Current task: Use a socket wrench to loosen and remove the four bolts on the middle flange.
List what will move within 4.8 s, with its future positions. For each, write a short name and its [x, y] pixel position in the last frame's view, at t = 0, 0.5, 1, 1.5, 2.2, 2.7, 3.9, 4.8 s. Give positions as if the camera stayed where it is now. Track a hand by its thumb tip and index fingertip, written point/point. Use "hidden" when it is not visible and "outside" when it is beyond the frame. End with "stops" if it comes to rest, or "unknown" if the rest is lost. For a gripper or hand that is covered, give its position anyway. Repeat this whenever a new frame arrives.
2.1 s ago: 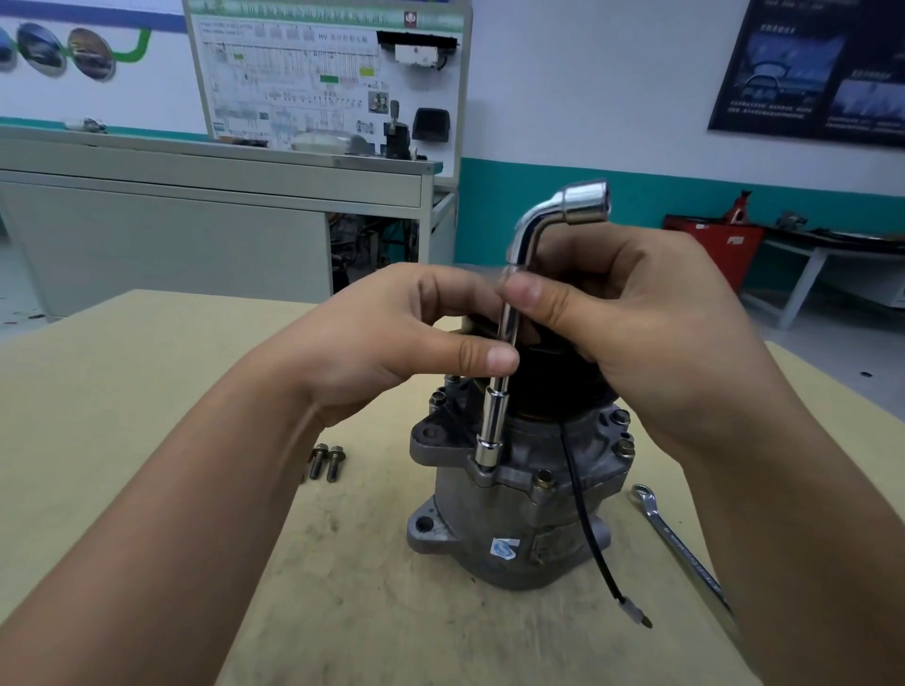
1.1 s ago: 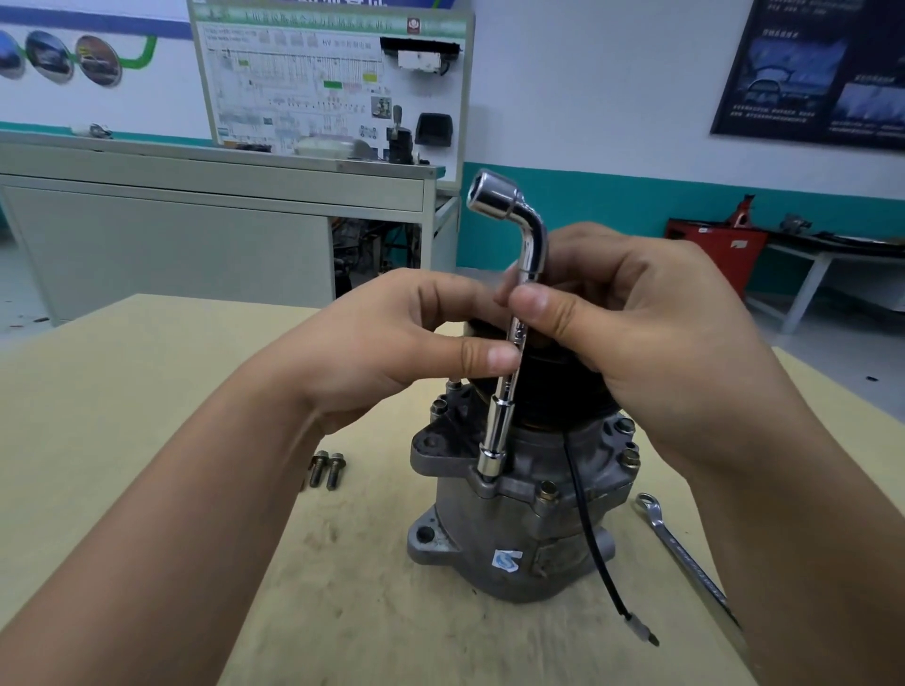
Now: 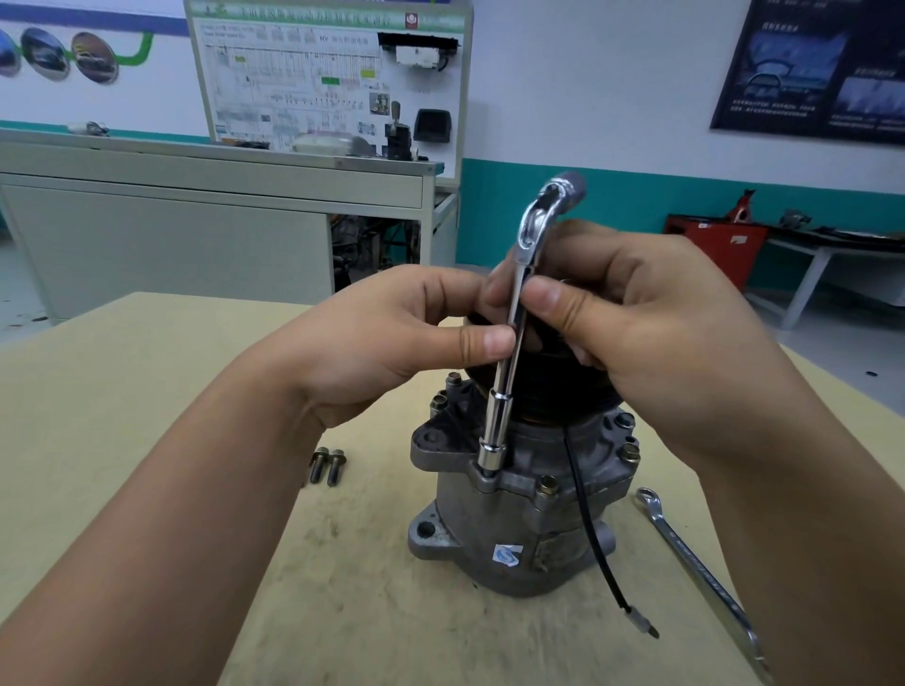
left hand: [509, 345]/[529, 336] [516, 375]/[513, 348] [512, 363]/[497, 347] [509, 358]/[495, 342] [515, 367]/[501, 347] [499, 352]/[519, 344] [514, 351]/[506, 334] [517, 345]/[502, 342]
right hand: [507, 286]/[484, 300] [484, 294]/[492, 286] [495, 289]/[479, 284] [490, 288]/[494, 292] [495, 303]/[496, 293] [503, 287]/[483, 285] [517, 283]/[513, 285] [503, 257]/[482, 271]

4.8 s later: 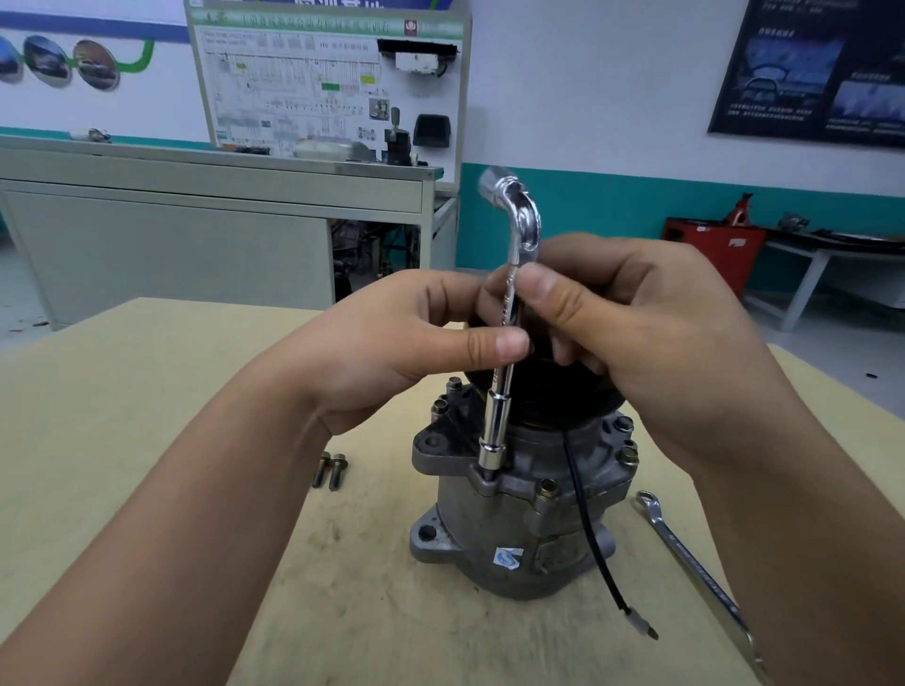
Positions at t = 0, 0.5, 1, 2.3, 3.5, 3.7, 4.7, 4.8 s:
chrome L-shaped socket wrench: [508, 320] [513, 323] [509, 328] [515, 325] [512, 318] [528, 312] [532, 328] [531, 329]
brass-coloured hex flange bolt: hidden hidden hidden [507, 471] [504, 484] [513, 487] [249, 521] [260, 526]
left hand: [515, 351]/[501, 348] [518, 356]/[524, 343] [513, 366]/[492, 350] [527, 363]/[543, 345] [506, 478]/[478, 449] [507, 470]/[489, 460] [260, 483]/[248, 504] [264, 489]/[256, 509]
right hand: [500, 267]/[480, 280] [499, 286]/[488, 282] [496, 290]/[493, 283] [499, 292]/[482, 290] [492, 271]/[490, 273] [524, 245]/[513, 271] [514, 250]/[507, 292] [513, 250]/[507, 292]

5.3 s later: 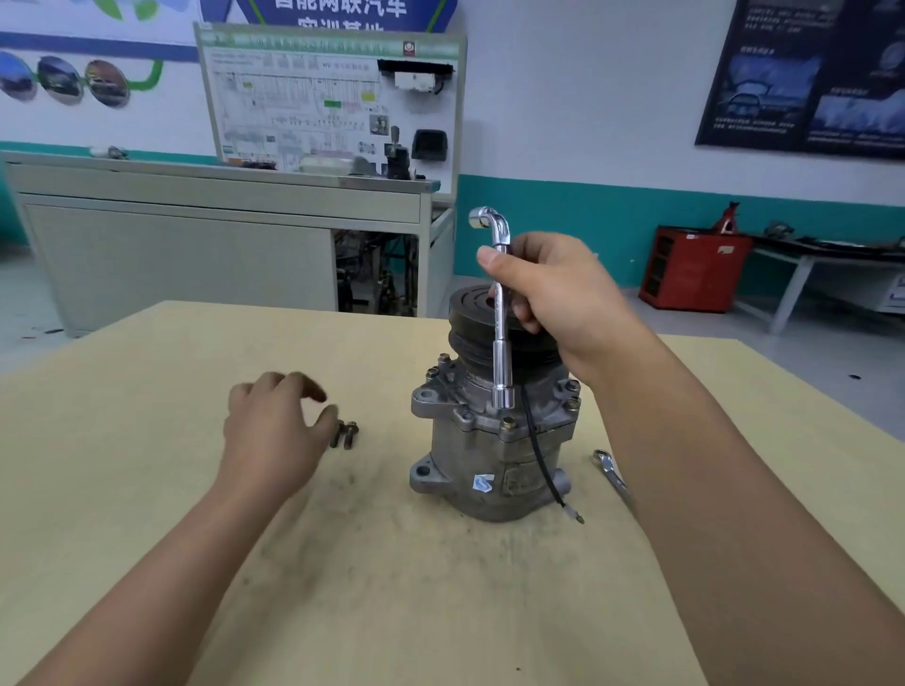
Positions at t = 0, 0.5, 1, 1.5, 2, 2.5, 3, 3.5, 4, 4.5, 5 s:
chrome L-shaped socket wrench: [501, 308] [519, 306] [521, 320] [522, 325] [523, 324] [525, 321] [521, 322] [521, 321] [532, 322] [533, 331] [527, 315]
left hand: [327, 398]/[317, 389] [489, 314]/[511, 313] [494, 300]/[509, 315] [512, 320]/[533, 309] [537, 345]/[547, 329] [533, 344]/[541, 334] [528, 319]/[553, 324] [528, 321]/[551, 328] [556, 323]/[554, 330] [512, 384]/[504, 272] [526, 358]/[533, 266]
right hand: [477, 249]/[491, 273] [500, 257]/[515, 258] [495, 294]/[506, 288] [496, 305]/[491, 295] [505, 306]/[497, 315] [524, 263]/[516, 248] [515, 251]/[488, 252] [507, 233]/[479, 228] [495, 202]/[484, 263] [463, 200]/[509, 261] [503, 230]/[491, 258]

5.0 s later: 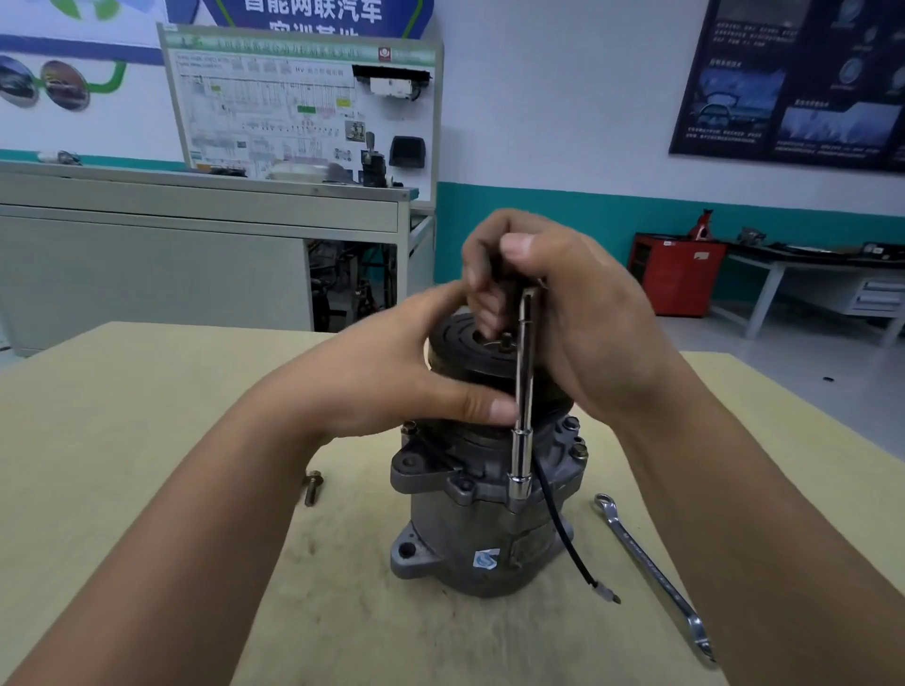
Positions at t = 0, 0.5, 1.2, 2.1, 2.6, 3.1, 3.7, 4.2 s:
chrome L-shaped socket wrench: [526, 365] [542, 370] stops
left hand: [527, 422]/[530, 296] [550, 374]/[553, 364] [563, 378]/[573, 375] [566, 383]/[553, 376] [555, 383]/[548, 372] [553, 383]/[569, 368] [577, 384]/[566, 367] [564, 386]/[556, 374]
right hand: [493, 254]/[478, 291] [577, 209]/[535, 280] [553, 240]/[538, 222] [530, 280]/[523, 242] [587, 245]/[546, 242] [576, 251]/[554, 233] [543, 265]/[540, 235] [560, 264]/[555, 246]

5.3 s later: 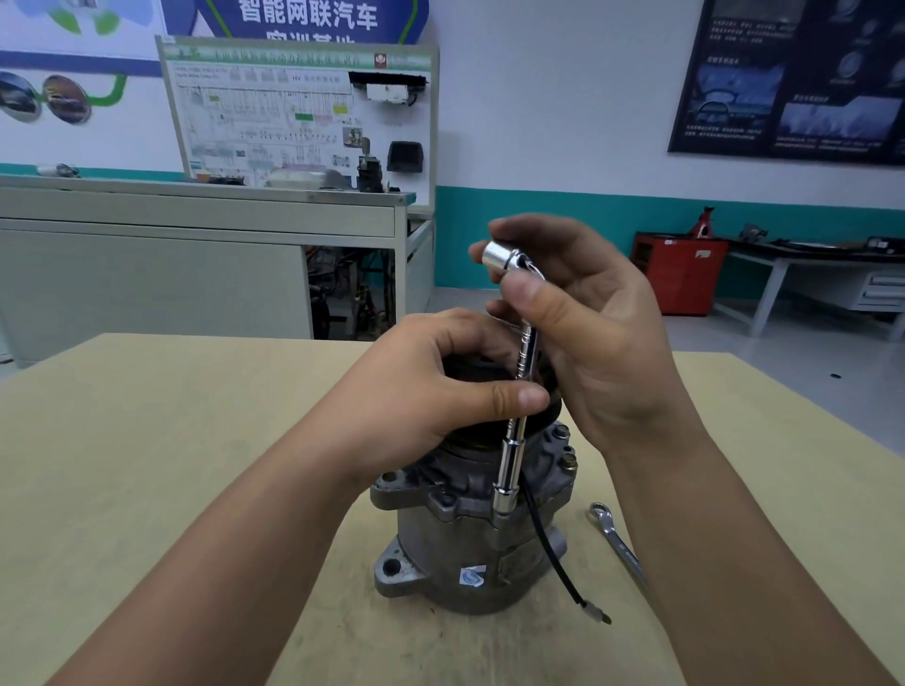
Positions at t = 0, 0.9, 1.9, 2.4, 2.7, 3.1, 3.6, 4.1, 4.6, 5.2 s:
left hand: [559, 401]/[538, 394] [550, 403]/[531, 382] [548, 402]/[551, 378] [546, 401]/[546, 377] [544, 397]/[555, 386] [549, 402]/[537, 384] [546, 400]/[550, 389] [572, 412]/[551, 371] [531, 401]/[527, 392] [569, 413]/[544, 384]
right hand: [498, 285]/[497, 236] [570, 231]/[554, 248] [515, 268]/[481, 235] [559, 247]/[524, 234] [510, 267]/[520, 241] [533, 272]/[539, 268] [555, 239]/[535, 233] [495, 273]/[502, 236] [547, 253]/[552, 249] [499, 266]/[499, 228]

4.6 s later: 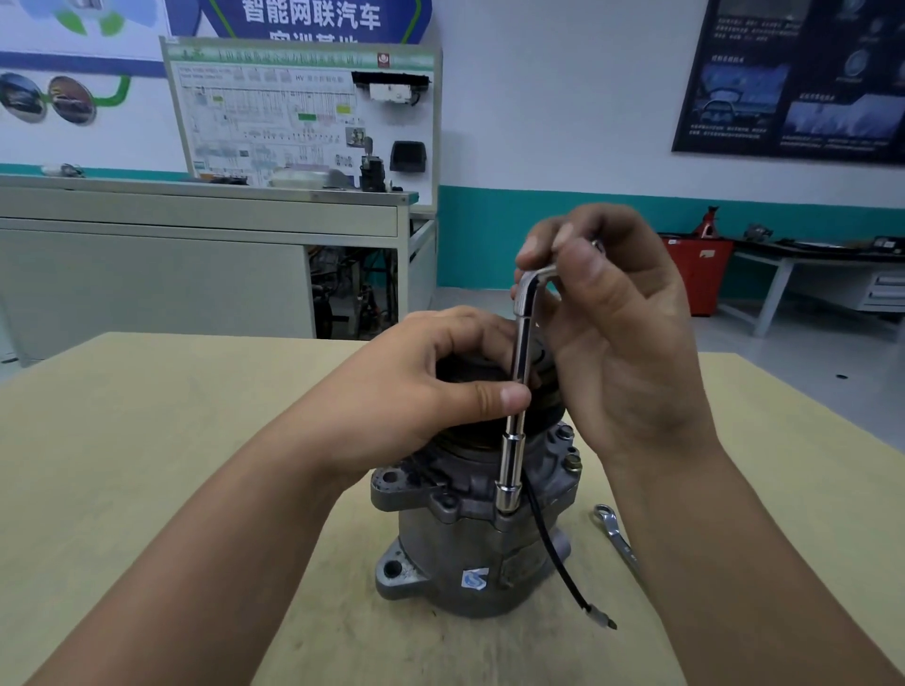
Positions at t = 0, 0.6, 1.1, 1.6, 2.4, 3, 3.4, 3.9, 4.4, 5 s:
left hand: [535, 400]/[531, 391] [575, 413]/[549, 383] [558, 403]/[555, 391] [564, 411]/[536, 377] [562, 408]/[544, 385] [557, 406]/[544, 368] [531, 392]/[557, 380] [555, 381]/[531, 384] [557, 400]/[536, 390] [540, 386]/[555, 379]
right hand: [553, 247]/[559, 244] [503, 262]/[503, 223] [497, 294]/[504, 233] [567, 250]/[560, 239] [494, 277]/[483, 227] [564, 241]/[545, 239] [538, 242]/[523, 228] [497, 254]/[469, 225] [588, 237]/[519, 271] [569, 227]/[544, 229]

